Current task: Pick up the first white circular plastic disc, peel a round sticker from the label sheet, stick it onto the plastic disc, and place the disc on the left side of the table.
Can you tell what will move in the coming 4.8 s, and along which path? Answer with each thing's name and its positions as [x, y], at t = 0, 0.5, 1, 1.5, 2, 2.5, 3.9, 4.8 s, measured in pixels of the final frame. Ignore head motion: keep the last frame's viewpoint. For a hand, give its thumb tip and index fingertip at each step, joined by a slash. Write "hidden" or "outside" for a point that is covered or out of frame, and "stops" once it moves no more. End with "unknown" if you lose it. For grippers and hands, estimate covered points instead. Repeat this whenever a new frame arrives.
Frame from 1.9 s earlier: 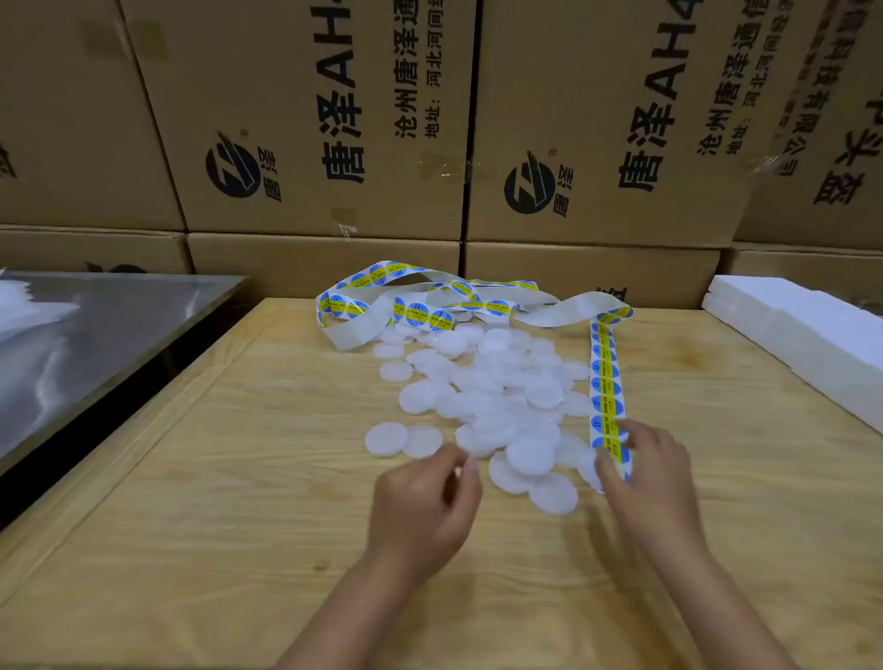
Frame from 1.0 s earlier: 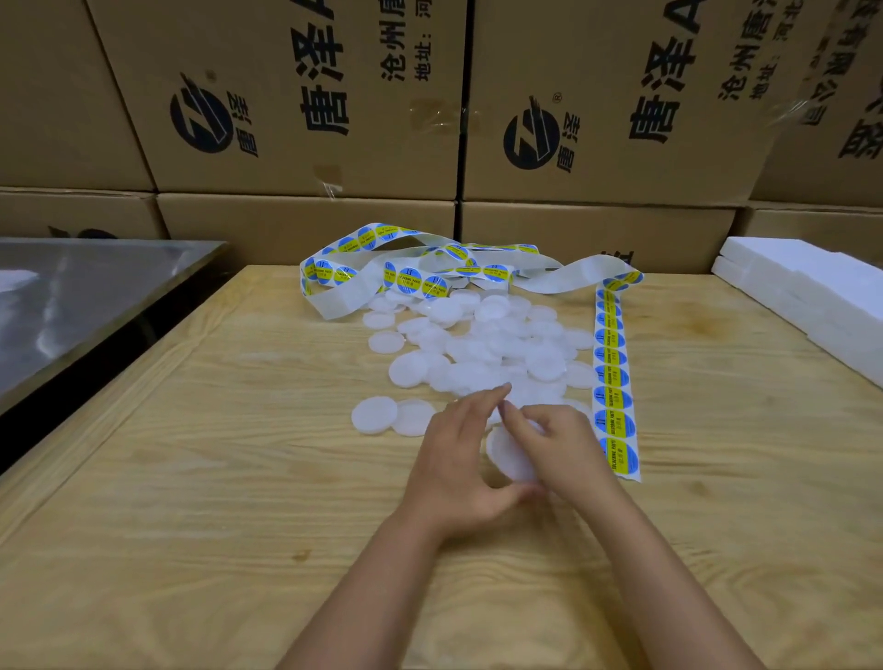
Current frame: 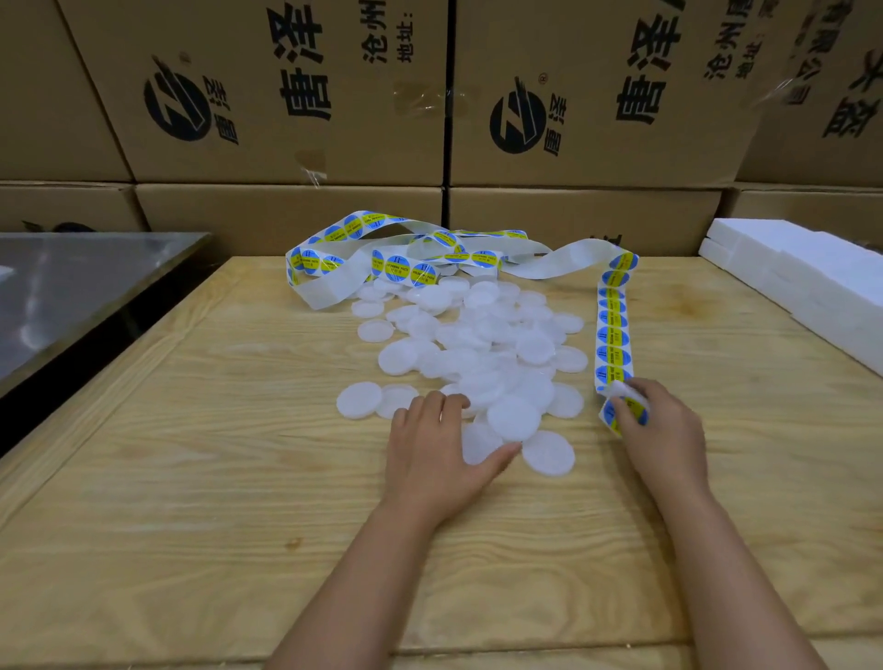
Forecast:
white plastic disc: [513, 417] [513, 417] [513, 417] [513, 417] [513, 417] [513, 417] [460, 412] [458, 393]
round blue and yellow sticker: [624, 412] [539, 421] [510, 442] [502, 434] [519, 425] [484, 398] [491, 333] [476, 370]
left hand: [515, 442]/[466, 406] [533, 435]/[524, 392] [517, 436]/[523, 412] [505, 428]/[519, 408] [501, 418]/[504, 412] [463, 404]/[463, 396] [487, 441]/[459, 387] [432, 382]/[454, 382]
right hand: [618, 400]/[624, 384] [539, 395]/[536, 389] [536, 414]/[532, 388] [532, 412]/[532, 389] [561, 409]/[549, 399] [575, 414]/[556, 403] [479, 397]/[499, 345] [493, 357]/[490, 361]

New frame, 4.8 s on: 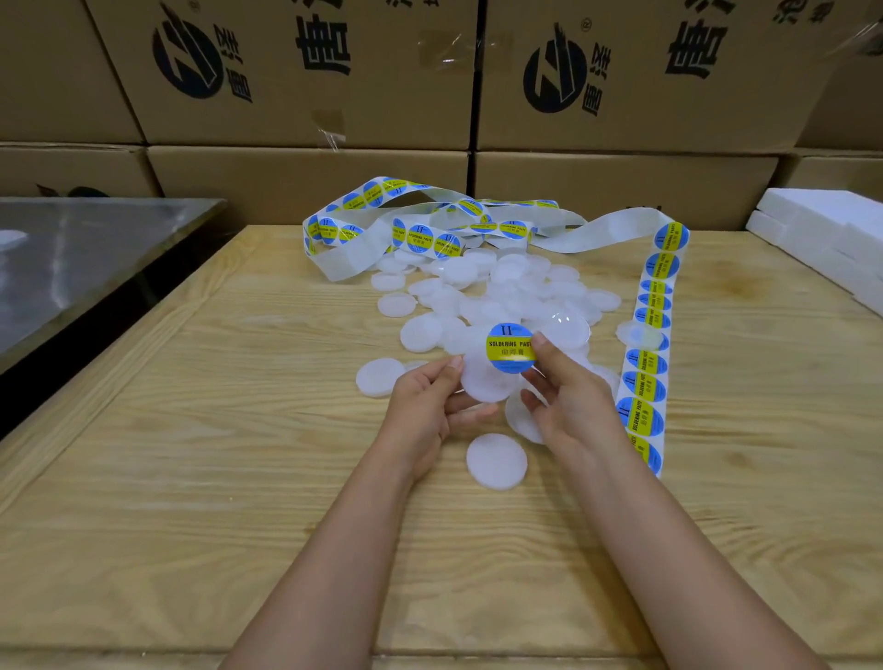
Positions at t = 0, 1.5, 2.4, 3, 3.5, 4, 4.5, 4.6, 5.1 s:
white plastic disc: [490, 373] [495, 375] [502, 386] [487, 375] [496, 378] [402, 356] [309, 362] [312, 362] [278, 315]
round blue and yellow sticker: [512, 348] [495, 374] [501, 386] [486, 376] [496, 379] [402, 356] [311, 362] [313, 359] [278, 313]
left hand: [461, 360]/[486, 361] [481, 364]/[497, 359] [486, 377]/[498, 369] [466, 360]/[482, 361] [487, 385]/[497, 359] [385, 368]/[378, 342] [298, 347]/[288, 367] [310, 351]/[296, 375] [294, 333]/[259, 311]
right hand: [529, 334]/[526, 339] [511, 358]/[514, 367] [505, 349]/[521, 371] [487, 378]/[501, 359] [522, 357]/[517, 371] [662, 337]/[656, 319] [693, 363]/[677, 348] [694, 363]/[677, 348] [679, 364]/[660, 350]

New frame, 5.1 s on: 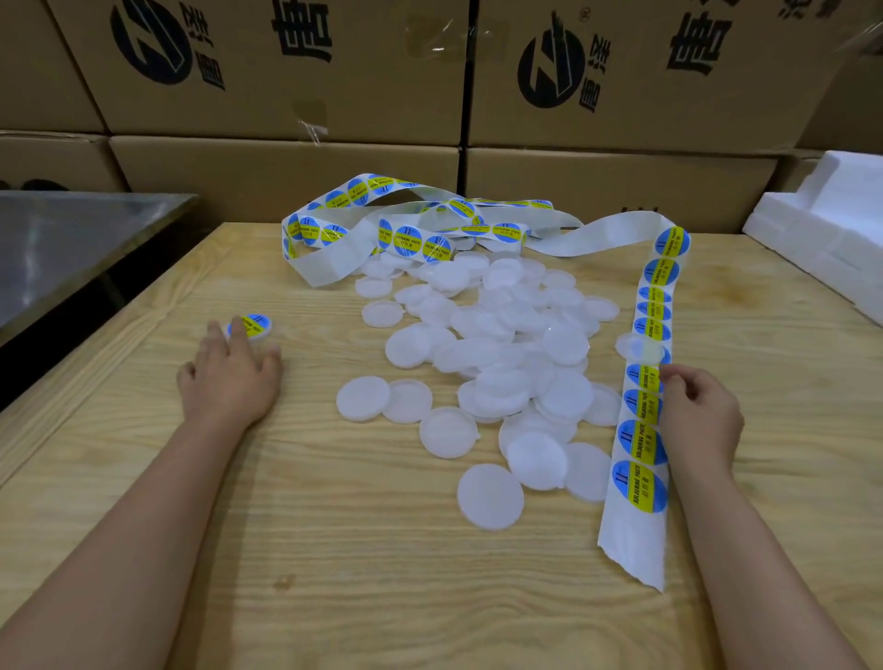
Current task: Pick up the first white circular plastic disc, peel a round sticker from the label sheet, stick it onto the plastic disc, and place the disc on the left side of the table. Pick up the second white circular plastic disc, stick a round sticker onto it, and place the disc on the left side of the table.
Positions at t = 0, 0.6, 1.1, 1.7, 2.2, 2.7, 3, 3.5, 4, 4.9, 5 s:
long strip of round labels: [672, 243] [676, 248] [668, 255] [666, 253] [678, 265] stops
white plastic disc: [537, 460] [537, 460] [537, 460] [537, 460] [537, 460] [520, 417] [510, 393] [510, 401] [499, 396] [505, 398] [506, 399]
round blue and yellow sticker: [639, 485] [599, 492] [576, 497] [559, 446] [509, 413] [555, 368] [563, 325] [553, 315] [512, 391] [506, 400] [507, 401]
round blue and yellow sticker: [642, 442] [606, 449] [602, 453] [597, 458] [592, 461] [584, 467] stops
left hand: [269, 346]/[231, 322] [590, 462]/[599, 424] [579, 474]/[573, 446] [533, 423]/[542, 419] [506, 394]/[492, 363] [529, 459]/[516, 456] [480, 383]/[480, 385] [488, 394]/[509, 393] [474, 389]/[493, 386] [480, 392]/[504, 392] [480, 389]/[504, 391]
right hand: [683, 383]/[662, 366] [605, 398]/[616, 381] [585, 401]/[594, 384] [595, 405]/[603, 383] [528, 399]/[523, 400] [577, 364]/[571, 366] [542, 372]/[565, 331] [531, 382]/[553, 322] [531, 376]/[527, 384] [527, 383]/[527, 397] [526, 383]/[526, 395]

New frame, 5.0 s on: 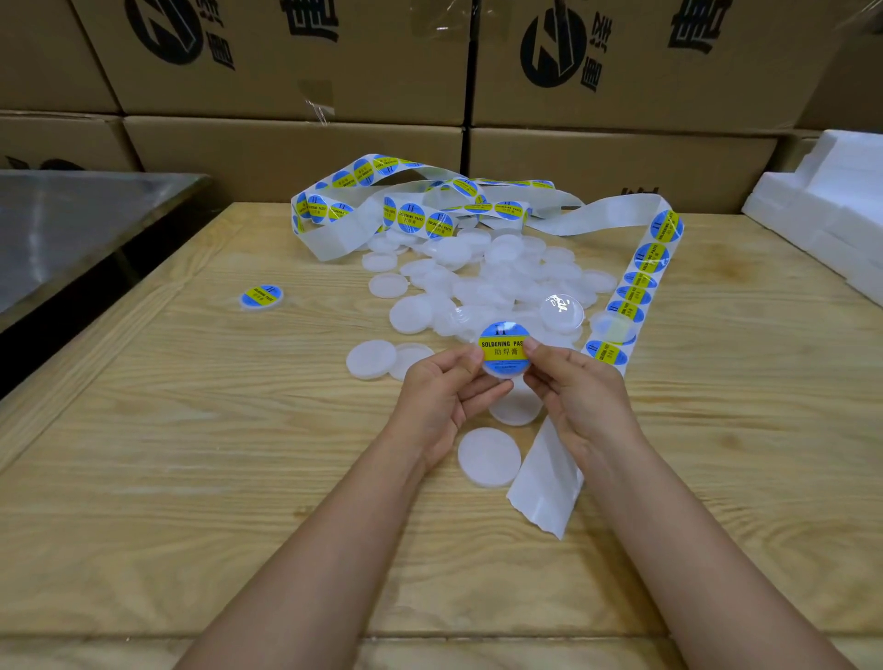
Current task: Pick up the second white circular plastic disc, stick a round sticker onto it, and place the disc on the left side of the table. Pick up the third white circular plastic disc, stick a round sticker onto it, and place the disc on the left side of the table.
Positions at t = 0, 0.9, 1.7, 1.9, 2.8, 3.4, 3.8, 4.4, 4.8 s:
white plastic disc: [505, 351] [511, 355] [497, 340] [492, 342] [281, 336] [242, 330] stops
round blue and yellow sticker: [505, 349] [511, 354] [497, 338] [492, 341] [281, 334] [242, 329] stops
left hand: [481, 347]/[503, 349] [488, 352]/[508, 356] [471, 343]/[486, 341] [466, 342]/[479, 340] [255, 328]/[264, 330] [199, 315]/[169, 318] [448, 340]/[460, 333] [571, 414]/[578, 376] [567, 418]/[574, 381]
right hand: [524, 342]/[524, 353] [532, 333]/[532, 340] [490, 344]/[515, 328] [513, 334]/[518, 335] [605, 343]/[613, 325] [590, 362]/[591, 350] [580, 367]/[587, 349] [585, 365]/[587, 343] [584, 358]/[583, 351]

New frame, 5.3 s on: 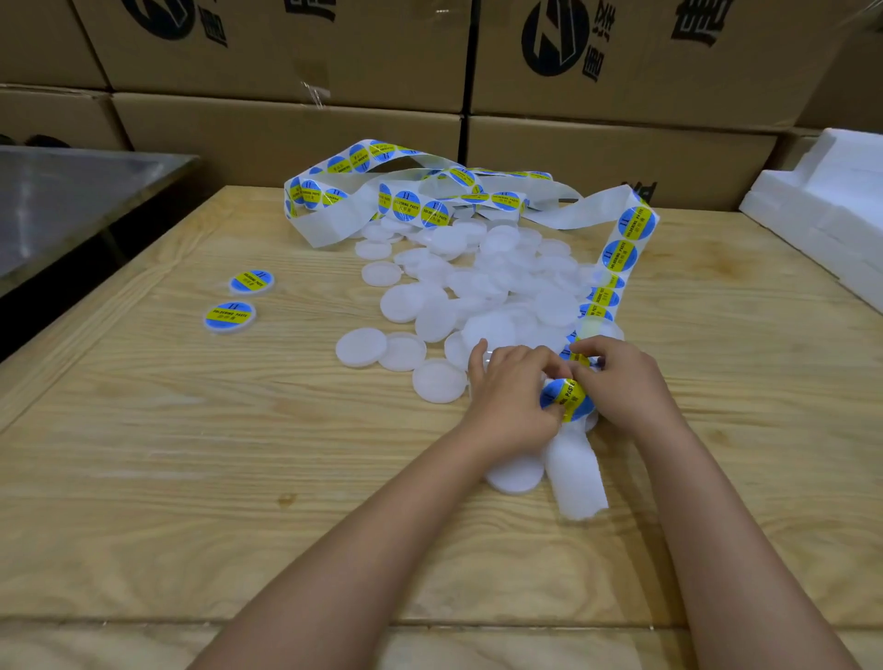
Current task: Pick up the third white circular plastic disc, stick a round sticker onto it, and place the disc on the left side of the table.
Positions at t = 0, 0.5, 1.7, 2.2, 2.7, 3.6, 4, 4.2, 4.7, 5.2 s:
white plastic disc: hidden hidden hidden [474, 386] [489, 364] [482, 359] [483, 361] [480, 362] [479, 350] [494, 348]
round blue and yellow sticker: [567, 399] [560, 383] [534, 306] [478, 295] [513, 271] [484, 357] [483, 360] [481, 360] [479, 348] [496, 346]
left hand: [558, 395]/[561, 370] [535, 373]/[546, 364] [496, 410]/[491, 403] [459, 344]/[471, 353] [469, 352]/[484, 354] [456, 342]/[470, 350] [461, 346]/[470, 355] [461, 348]/[469, 354] [459, 341]/[466, 347] [470, 338]/[476, 335]
right hand: [572, 361]/[567, 345] [566, 369]/[566, 349] [555, 318]/[559, 316] [490, 352]/[495, 307] [498, 334]/[523, 288] [501, 345]/[506, 362] [499, 349]/[507, 363] [496, 349]/[504, 361] [497, 342]/[515, 315] [476, 330]/[517, 336]

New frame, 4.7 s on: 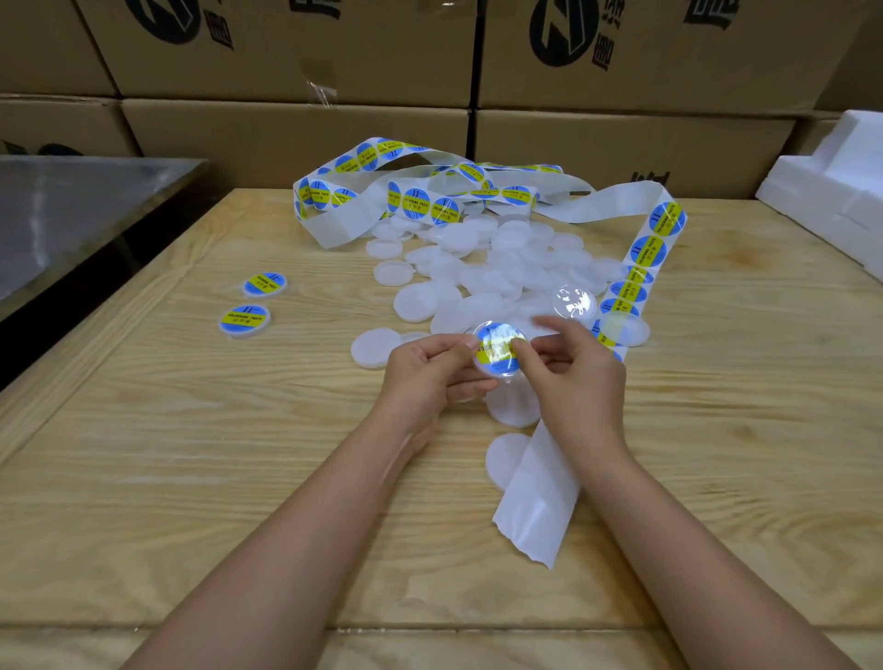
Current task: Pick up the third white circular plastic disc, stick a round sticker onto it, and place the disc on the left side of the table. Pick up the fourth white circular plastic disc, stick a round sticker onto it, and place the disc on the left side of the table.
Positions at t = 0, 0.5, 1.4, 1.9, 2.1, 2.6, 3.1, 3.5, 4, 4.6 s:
white plastic disc: [499, 349] [516, 347] [504, 343] [282, 304] [256, 334] [275, 338] stops
round blue and yellow sticker: [499, 348] [517, 346] [504, 342] [282, 304] [256, 332] [275, 337] stops
round blue and yellow sticker: [581, 380] [581, 380] [581, 380] [581, 380] [589, 379] [590, 382] [604, 357] [597, 363] [589, 375] [600, 373]
left hand: [476, 340]/[484, 347] [488, 337]/[493, 334] [476, 334]/[485, 323] [259, 292]/[260, 283] [221, 321]/[223, 316] [327, 298]/[337, 283] [532, 387]/[544, 369] [581, 429]/[586, 415] [564, 427]/[571, 419] [483, 349]/[471, 348]
right hand: [516, 340]/[533, 313] [494, 329]/[536, 334] [531, 318]/[534, 341] [598, 313]/[585, 310] [616, 333]/[605, 323] [564, 379]/[584, 341] [584, 360]/[608, 340] [579, 362]/[603, 346] [590, 356]/[599, 370] [611, 347]/[598, 343]

